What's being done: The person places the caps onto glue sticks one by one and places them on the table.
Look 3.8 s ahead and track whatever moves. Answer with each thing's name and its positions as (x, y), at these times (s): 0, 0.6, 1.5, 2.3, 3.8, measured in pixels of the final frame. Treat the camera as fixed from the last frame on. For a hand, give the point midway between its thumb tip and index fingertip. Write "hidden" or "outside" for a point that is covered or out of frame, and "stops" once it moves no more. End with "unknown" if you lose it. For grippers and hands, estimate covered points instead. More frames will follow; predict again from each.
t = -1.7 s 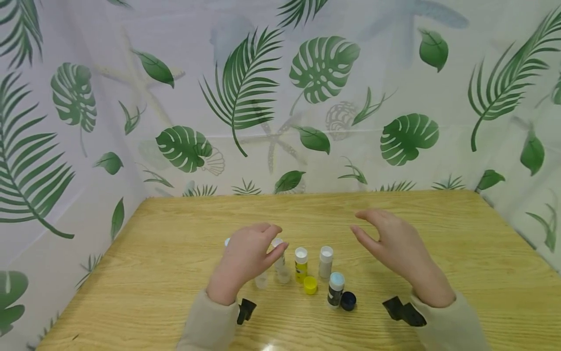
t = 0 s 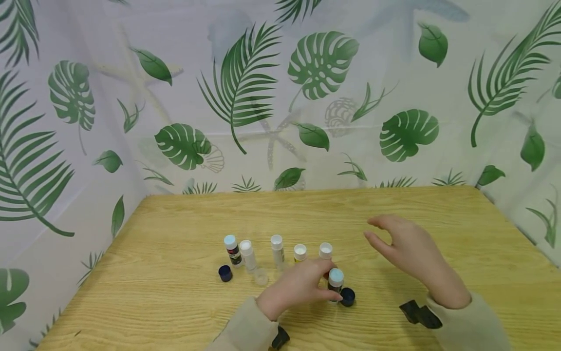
dark blue glue stick: (335, 286) (334, 286) (321, 270) (293, 239) (285, 232)
left hand: (344, 279) (341, 280) (330, 262) (307, 233) (300, 229)
right hand: (367, 224) (364, 227) (362, 228) (358, 236) (348, 283)

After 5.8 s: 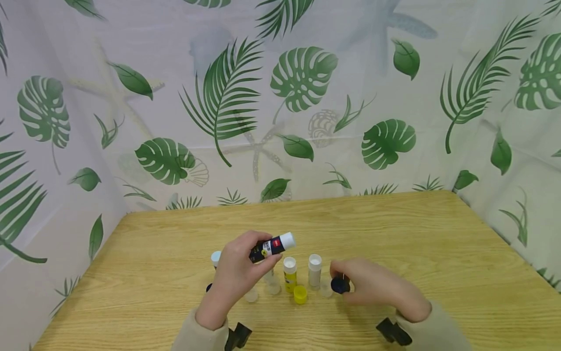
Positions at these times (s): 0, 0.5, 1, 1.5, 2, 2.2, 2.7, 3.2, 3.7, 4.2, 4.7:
dark blue cap: (340, 285) (334, 269) (328, 250) (321, 244) (315, 242) (312, 243) (307, 242) (305, 243) (303, 245) (305, 244) (307, 243)
right hand: (342, 279) (339, 265) (333, 248) (326, 243) (322, 241) (319, 242) (315, 239) stops

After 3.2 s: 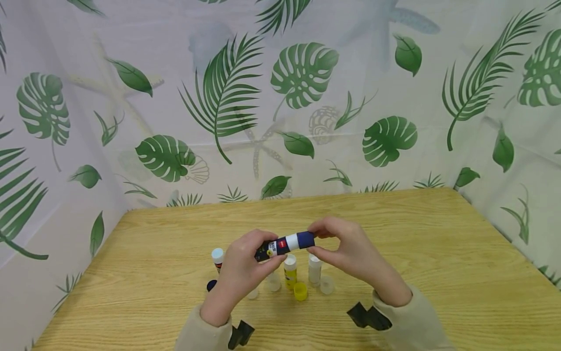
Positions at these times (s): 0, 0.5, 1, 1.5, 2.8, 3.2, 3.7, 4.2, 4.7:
dark blue glue stick: (277, 248) (279, 249) (281, 251) (279, 247) (282, 242) (281, 242) (283, 244) (287, 242) (292, 248)
dark blue cap: (305, 240) (303, 242) (305, 241) (308, 240) (311, 236) (310, 236) (312, 237) (310, 228) (309, 231)

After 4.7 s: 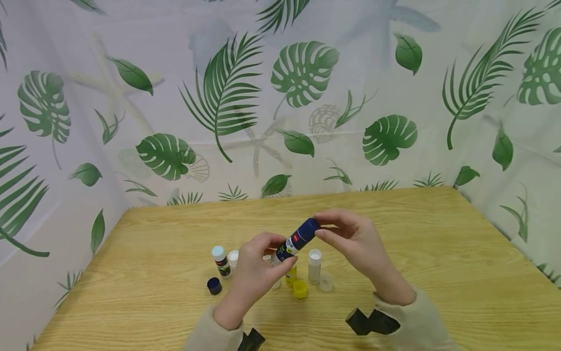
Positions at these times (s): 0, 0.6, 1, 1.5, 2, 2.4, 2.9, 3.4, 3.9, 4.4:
dark blue glue stick: (292, 246) (292, 243) (295, 250) (297, 249) (312, 237) (347, 217) (357, 216) (359, 226) (358, 232) (357, 233)
dark blue cap: (309, 229) (310, 225) (307, 227) (307, 228) (321, 217) (358, 200) (362, 202) (362, 212) (360, 217) (360, 218)
right hand: (321, 222) (317, 219) (316, 220) (312, 223) (326, 213) (357, 196) (361, 199) (364, 208) (362, 213) (362, 214)

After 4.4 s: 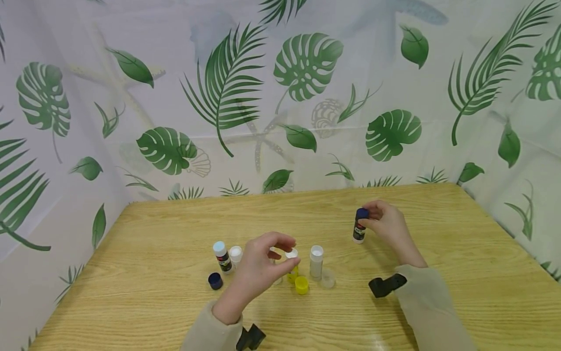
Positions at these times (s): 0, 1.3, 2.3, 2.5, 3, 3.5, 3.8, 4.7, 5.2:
left hand: (306, 245) (306, 246) (303, 245) (303, 244) (312, 231) (321, 232) (327, 239) (327, 248) (326, 243)
right hand: (364, 210) (363, 209) (353, 208) (355, 214) (361, 220) (358, 222) (355, 223) (352, 227) (351, 227)

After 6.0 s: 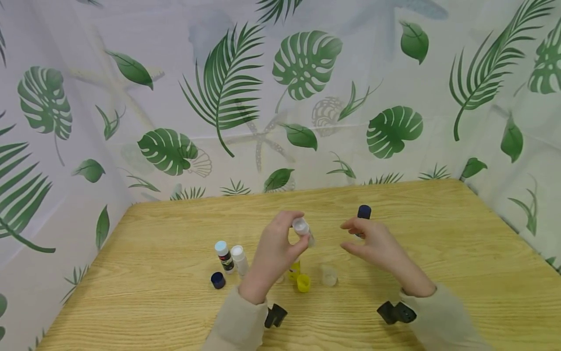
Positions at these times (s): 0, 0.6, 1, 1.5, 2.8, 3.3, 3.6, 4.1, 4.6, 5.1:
white glue stick: (304, 232) (299, 229) (297, 224) (287, 216) (288, 218) (290, 218) (292, 220) (298, 224) (301, 227) (303, 227)
clear plastic cap: (330, 277) (330, 277) (330, 277) (330, 276) (334, 268) (336, 239) (333, 225) (329, 224) stops
left hand: (313, 222) (310, 218) (308, 218) (299, 209) (301, 213) (303, 214) (307, 216) (310, 222) (312, 226) (314, 226)
right hand: (345, 231) (332, 248) (329, 259) (330, 265) (335, 262) (336, 235) (334, 221) stops

